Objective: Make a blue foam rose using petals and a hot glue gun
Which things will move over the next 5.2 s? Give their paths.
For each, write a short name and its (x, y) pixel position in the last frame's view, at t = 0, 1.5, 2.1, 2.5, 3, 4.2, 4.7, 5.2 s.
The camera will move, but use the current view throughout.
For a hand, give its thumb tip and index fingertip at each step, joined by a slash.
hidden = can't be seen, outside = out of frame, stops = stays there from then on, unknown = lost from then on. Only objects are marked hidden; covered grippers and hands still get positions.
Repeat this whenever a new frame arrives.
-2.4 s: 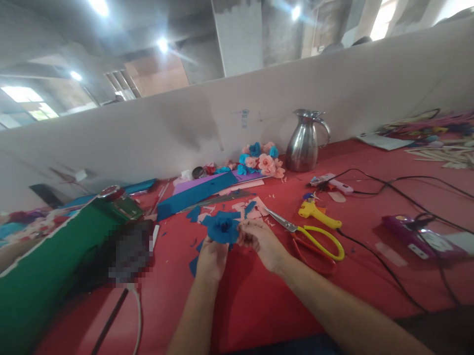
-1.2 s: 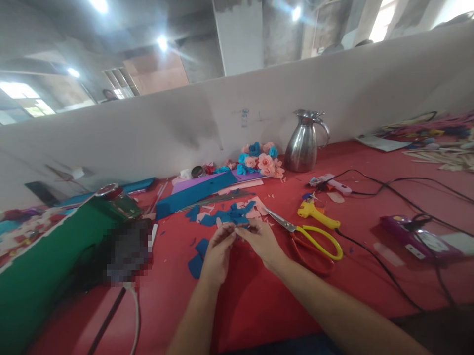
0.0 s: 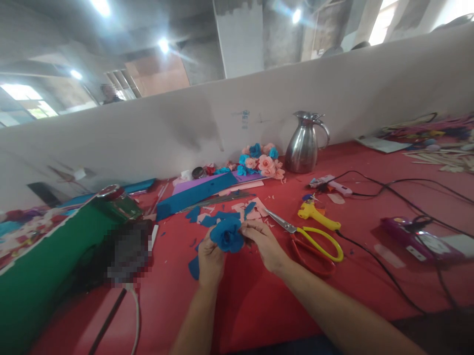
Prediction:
blue foam rose: (227, 235) (228, 230) (186, 220) (182, 226) (162, 246) (199, 230) (202, 231) (204, 231)
right hand: (242, 231)/(241, 238) (256, 214)/(263, 227) (256, 214)/(256, 224) (245, 223)/(244, 234) (217, 231)/(215, 230) (229, 228)/(231, 230) (231, 229)/(232, 230) (238, 220)/(238, 227)

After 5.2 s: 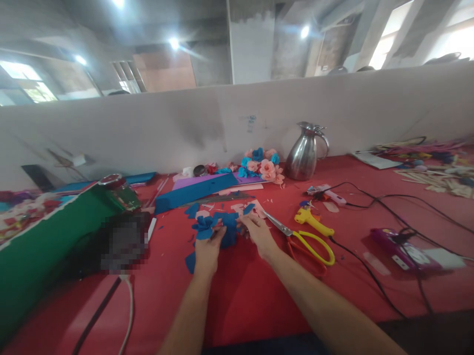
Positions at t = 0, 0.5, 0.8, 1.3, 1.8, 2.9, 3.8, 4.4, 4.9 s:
blue foam rose: (204, 227) (199, 231) (211, 228) (236, 233) (239, 232) (242, 233) (241, 233) (212, 227) (213, 229)
yellow hot glue gun: (310, 219) (310, 219) (310, 219) (310, 216) (300, 242) (286, 248) (286, 240) (305, 216) (309, 218)
blue foam petal: (230, 226) (236, 223) (239, 231) (253, 256) (254, 257) (255, 256) (255, 256) (234, 223) (235, 214)
left hand: (227, 227)/(222, 223) (221, 225)/(215, 220) (236, 229)/(232, 229) (254, 252)/(250, 245) (253, 255)/(246, 249) (253, 259)/(244, 252) (255, 260)/(243, 253) (232, 227)/(226, 223) (234, 220)/(230, 218)
right hand: (238, 218)/(238, 225) (242, 217)/(243, 223) (245, 234)/(244, 236) (318, 226)/(317, 215) (296, 256)/(293, 254) (281, 257)/(296, 269) (279, 247)/(287, 258) (302, 220)/(299, 213) (231, 224)/(234, 222)

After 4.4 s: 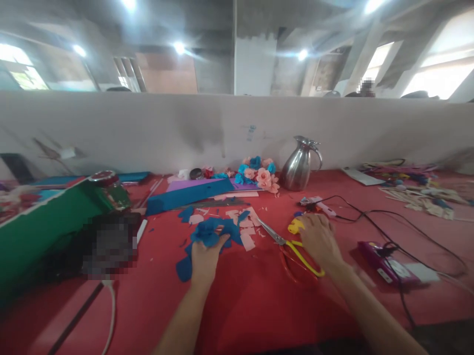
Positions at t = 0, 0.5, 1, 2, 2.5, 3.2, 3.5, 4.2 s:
blue foam rose: (207, 233) (209, 235) (216, 234) (220, 219) (220, 221) (225, 222) (228, 223) (229, 224)
blue foam petal: (230, 230) (233, 220) (235, 222) (250, 217) (244, 221) (241, 222) (238, 224) hidden
left hand: (228, 233)/(222, 230) (231, 227)/(227, 224) (234, 232)/(233, 229) (232, 225)/(229, 224) (233, 226)/(229, 224) (235, 229)/(232, 233) (232, 230)/(230, 237) (228, 234)/(227, 240)
right hand: (296, 230)/(294, 223) (229, 231)/(232, 228) (239, 227)/(238, 229) (251, 217)/(251, 219) (247, 219)/(247, 220) (242, 223)/(241, 224) (242, 223)/(240, 223) (243, 223)/(239, 228)

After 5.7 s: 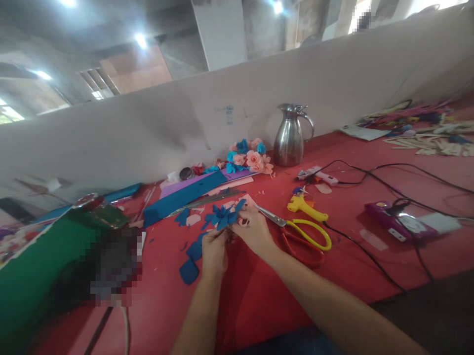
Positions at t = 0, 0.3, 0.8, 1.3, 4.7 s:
left hand: (234, 229)/(233, 230) (233, 230)/(232, 228) (232, 232)/(232, 235) (234, 230)/(234, 233) (222, 225)/(222, 226)

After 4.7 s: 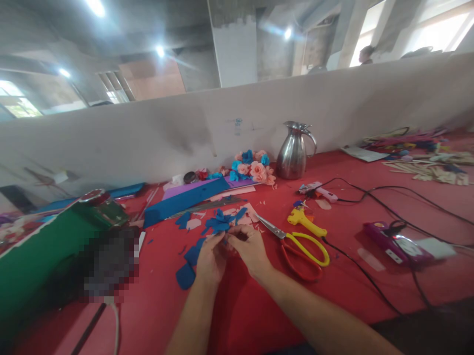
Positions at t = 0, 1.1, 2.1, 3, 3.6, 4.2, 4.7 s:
blue foam rose: (220, 223) (230, 233) (217, 223) (225, 230) (227, 226) (117, 251) (127, 251)
left hand: (225, 231)/(224, 232) (229, 238)/(231, 235) (227, 229)/(225, 231) (225, 238)/(225, 242) (226, 236)/(229, 240) (139, 248)/(145, 258) (141, 250)/(149, 256)
right hand: (226, 236)/(226, 236) (232, 240)/(227, 240) (229, 236)/(227, 231) (232, 234)/(231, 238) (232, 231)/(231, 239) (234, 233)/(233, 231) (196, 275)/(191, 273)

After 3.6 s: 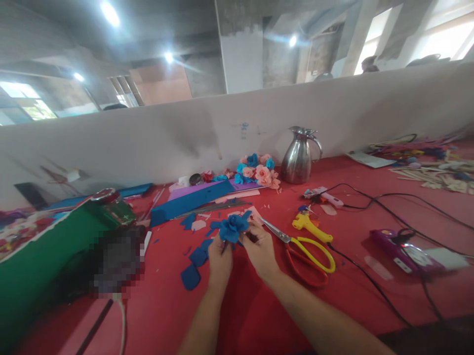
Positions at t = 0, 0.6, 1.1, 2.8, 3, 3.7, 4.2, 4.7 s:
blue foam rose: (233, 228) (128, 248) (136, 249) hidden (203, 243) (205, 242) stops
left hand: (232, 238)/(234, 242) (149, 247)/(154, 257) (149, 248)/(157, 255) unknown
right hand: (238, 234)/(237, 241) (240, 235)/(239, 233) (201, 276)/(197, 273) (234, 233)/(236, 234) (232, 234)/(234, 236) (233, 235)/(232, 237) (230, 236)/(222, 232) (229, 236)/(221, 232)

